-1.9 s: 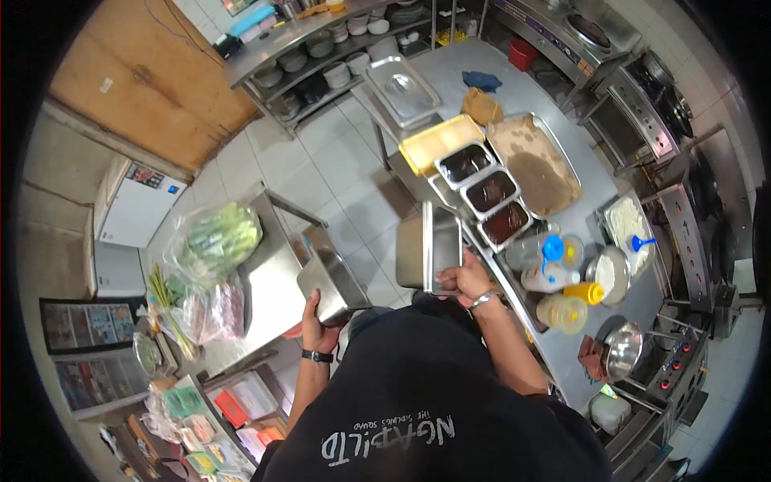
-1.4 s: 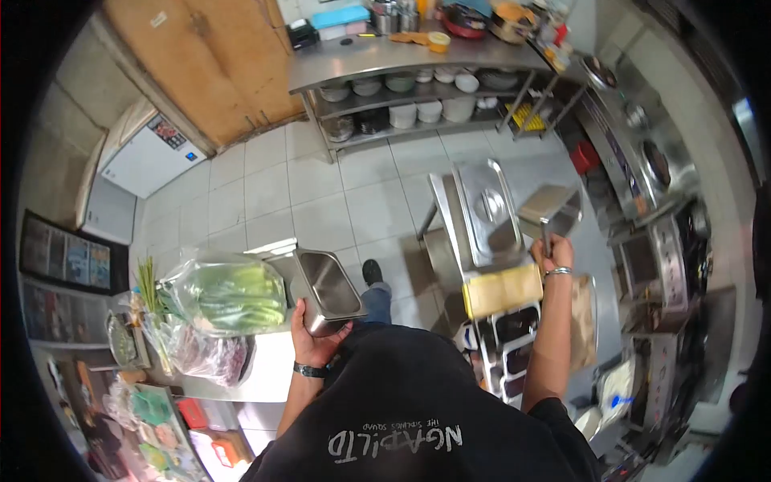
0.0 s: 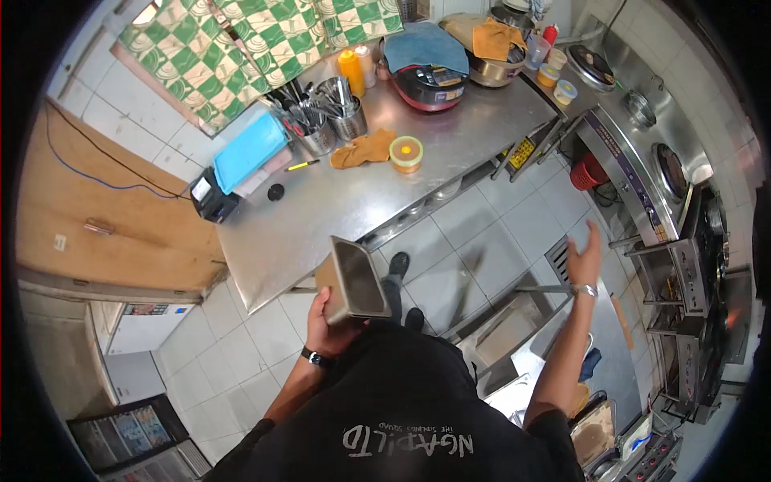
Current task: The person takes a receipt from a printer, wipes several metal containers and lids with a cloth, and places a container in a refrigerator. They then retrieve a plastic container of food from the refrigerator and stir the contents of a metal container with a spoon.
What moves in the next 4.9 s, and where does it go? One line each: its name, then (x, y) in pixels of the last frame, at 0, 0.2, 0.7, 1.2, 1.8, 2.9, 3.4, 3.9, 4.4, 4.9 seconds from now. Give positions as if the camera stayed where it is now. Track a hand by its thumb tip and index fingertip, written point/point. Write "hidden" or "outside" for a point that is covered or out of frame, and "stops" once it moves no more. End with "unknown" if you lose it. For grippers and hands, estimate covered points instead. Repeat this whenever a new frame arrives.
deep steel food pan: (352, 282) (335, 188) (299, 101) (340, 58) (375, 76) (175, 242) (209, 232) (225, 222) (155, 218) (155, 218)
light blue cloth: (425, 48) (425, 48) (419, 47) (382, 88) (446, 168) hidden (228, 224) (232, 214) (140, 214) (140, 214)
left hand: (323, 284)/(350, 280) (328, 234)/(352, 232) (298, 172)/(322, 171) (373, 125)/(391, 130) (408, 126)/(435, 118) (270, 229)/(270, 195) (196, 195)/(194, 199) (198, 190)/(196, 196) stops
right hand: (573, 237)/(593, 217) (495, 146)/(506, 118) (412, 60)/(416, 46) (406, 117)/(396, 109) (458, 199)/(442, 189) (290, 241)/(305, 230) (285, 254)/(294, 250) (287, 244)/(287, 235) (222, 220)/(216, 202) (225, 219)/(226, 207)

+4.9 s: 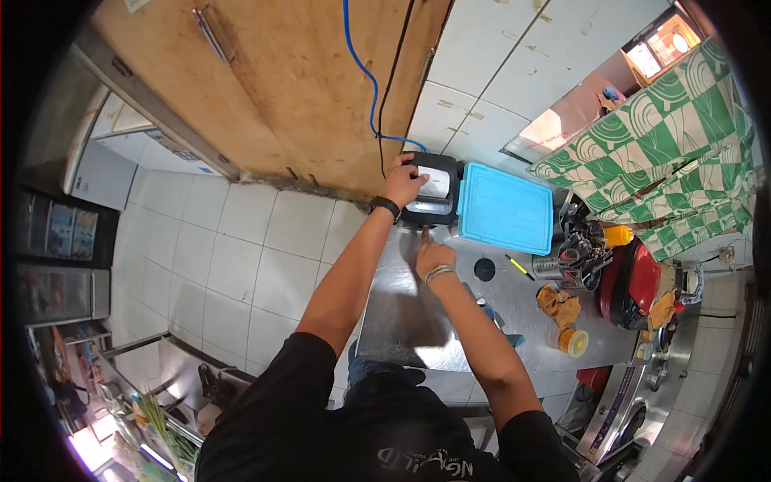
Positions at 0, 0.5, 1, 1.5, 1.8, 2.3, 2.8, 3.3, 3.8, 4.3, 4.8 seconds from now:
deep steel food pan: (484, 313) (484, 313) (484, 313) (484, 313) (484, 313) (484, 313) (530, 347) (534, 351) (507, 337) (513, 368) (539, 470)
light blue cloth: (502, 330) (502, 330) (502, 330) (502, 330) (502, 330) (502, 330) (559, 356) (570, 363) (542, 351) (547, 392) outside
white paper receipt: (434, 182) (433, 183) (433, 181) (441, 195) (431, 210) (400, 259) (467, 265) (501, 267) (461, 261) (465, 267) (465, 267)
left hand: (427, 175)/(416, 176) (428, 174)/(418, 174) (428, 170)/(420, 175) (431, 194)/(424, 191) (418, 218)/(425, 189) (409, 249)/(435, 238) (475, 275)/(473, 265) (497, 271)/(507, 264) (458, 268)/(464, 241) (477, 318)/(478, 323) (534, 412)/(522, 421)
right hand: (424, 246)/(430, 226) (427, 240)/(431, 245) (427, 240)/(431, 244) (474, 185)/(450, 212) (441, 214)/(439, 224) (415, 269)/(410, 276) (493, 348)/(510, 336) (478, 353)/(496, 338) (465, 350)/(482, 328) (470, 349)/(474, 342) (507, 446)/(509, 443)

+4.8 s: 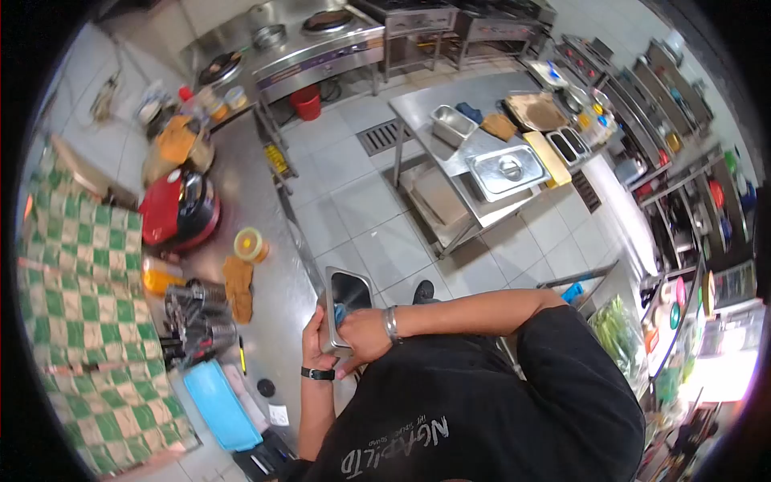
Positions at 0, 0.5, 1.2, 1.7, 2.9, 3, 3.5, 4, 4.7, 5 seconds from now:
deep steel food pan: (346, 308) (408, 217) (483, 90) (503, 118) (497, 120) stops
deep steel food pan: (453, 124) (453, 124) (453, 124) (453, 124) (458, 128) (460, 127) (461, 109) (452, 111) (450, 123) (448, 124)
deep steel food pan: (451, 130) (451, 130) (451, 130) (451, 130) (459, 125) (462, 124) (465, 104) (458, 103) (457, 111) (457, 111)
light blue cloth: (341, 316) (523, 69) (540, 54) (527, 84) (548, 58) (557, 45) (532, 35) (496, 85) (481, 79) (492, 73)
mustard brown cloth: (498, 125) (498, 125) (498, 125) (502, 120) (494, 107) stops
left hand: (314, 304)/(333, 301) (375, 192)/(386, 194) (463, 72)/(461, 74) (477, 127)/(485, 126) (446, 130)/(475, 119) (448, 126)/(475, 113) (459, 117)/(461, 89) (454, 119)/(452, 93) (454, 126)/(449, 104) (452, 128)/(447, 107)
right hand: (346, 371)/(351, 342) (433, 195)/(423, 169) (472, 126)/(467, 133) (495, 132)/(491, 144) (508, 124)/(507, 126) (510, 106)/(513, 112) (488, 119)/(484, 111) (474, 158)/(470, 156) (447, 139)/(449, 135) (449, 132)/(450, 132)

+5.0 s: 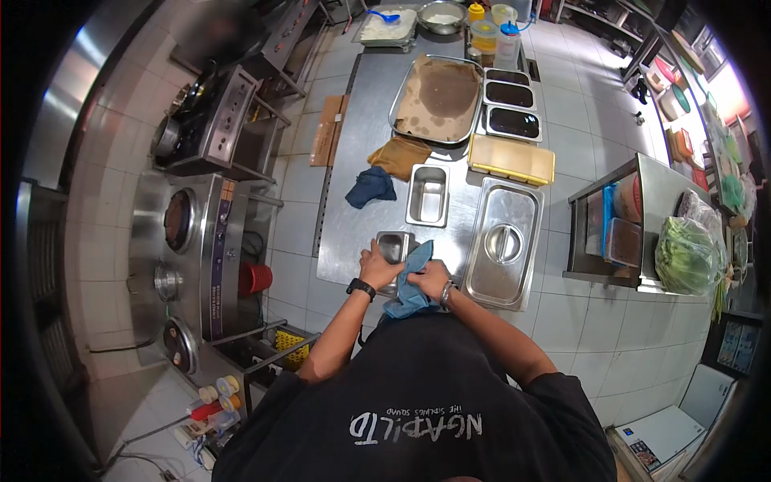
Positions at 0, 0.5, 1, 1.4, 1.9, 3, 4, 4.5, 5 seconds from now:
deep steel food pan: (393, 254) (391, 256) (356, 239) (410, 233) (437, 267) (657, 395) (721, 358) (733, 300) (725, 320)
light blue cloth: (412, 283) (413, 279) (422, 277) (430, 258) (470, 237) (660, 437) hidden (744, 320) hidden
left hand: (405, 264)/(370, 237) (404, 266)/(370, 238) (381, 243)/(336, 213) (405, 252)/(386, 209) (451, 293)/(417, 212) (648, 403)/(672, 376) (724, 350)/(728, 337) (739, 306)/(734, 291) (729, 346)/(724, 327)
right hand: (409, 275)/(407, 270) (407, 275)/(413, 273) (423, 263)/(421, 260) (413, 293)/(412, 272) (477, 234)/(467, 210) (642, 454)/(656, 433) unknown

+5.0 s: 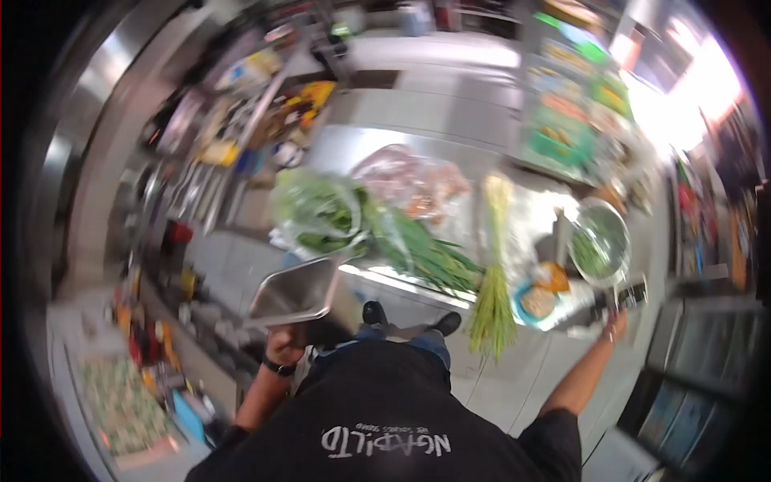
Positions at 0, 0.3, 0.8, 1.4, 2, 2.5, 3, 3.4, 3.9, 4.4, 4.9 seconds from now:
deep steel food pan: (301, 296) (283, 318) (225, 301) (193, 290) (161, 261) (158, 256) (159, 266) (154, 249) (155, 229) (164, 231) (173, 211)
light blue cloth: hidden hidden hidden hidden (175, 252) (171, 244) (175, 255) (169, 241) (166, 225) (175, 225) (190, 198)
plastic-wrapped container of dark food: (626, 298) (635, 299) (487, 234) (222, 150) (198, 128) (187, 146) (189, 153) stops
long yellow lidded plastic box: (219, 153) (219, 153) (219, 153) (219, 153) (219, 153) (219, 153) (219, 153) (223, 154) (240, 160) (225, 124) (207, 103)
left hand: (279, 338)/(293, 305) (270, 347)/(272, 315) unknown

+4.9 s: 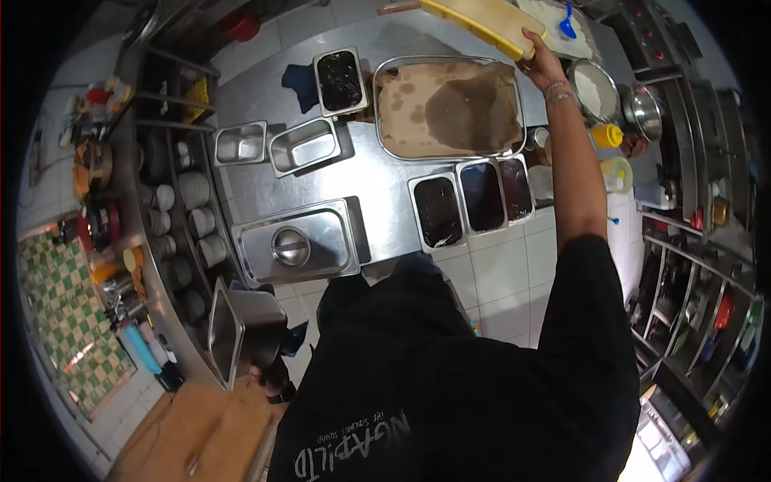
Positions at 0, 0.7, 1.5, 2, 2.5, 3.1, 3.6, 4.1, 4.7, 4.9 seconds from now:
deep steel food pan: (305, 146) (305, 146) (305, 146) (305, 146) (305, 146) (305, 146) (305, 146) (305, 146) (306, 148) (284, 188)
deep steel food pan: (246, 331) (276, 342) (278, 277) (280, 312) (279, 312) (326, 296) (384, 228) (386, 221) stops
light blue cloth: (293, 339) (324, 315) (405, 253) (302, 312) (298, 316) (329, 303) (384, 238) (372, 244) (371, 317) (351, 255)
long yellow lidded plastic box: (484, 19) (464, 30) stops
left hand: (253, 371)/(250, 342) (286, 389)/(279, 363) (267, 318)/(248, 273) (249, 312)/(233, 268) (252, 325)/(238, 256) (271, 286)/(286, 263) (284, 287)/(267, 268) (271, 193)/(263, 186) (272, 159)/(274, 159) (256, 216)/(255, 219)
right hand: (526, 28)/(521, 34) (496, 24)/(512, 27) (393, 280)/(393, 244) (305, 396)/(306, 337) (334, 380)/(328, 347) (354, 336)/(352, 334) (384, 261)/(386, 262) (387, 255)/(381, 245) (382, 323)/(381, 303) (331, 324)/(346, 276)

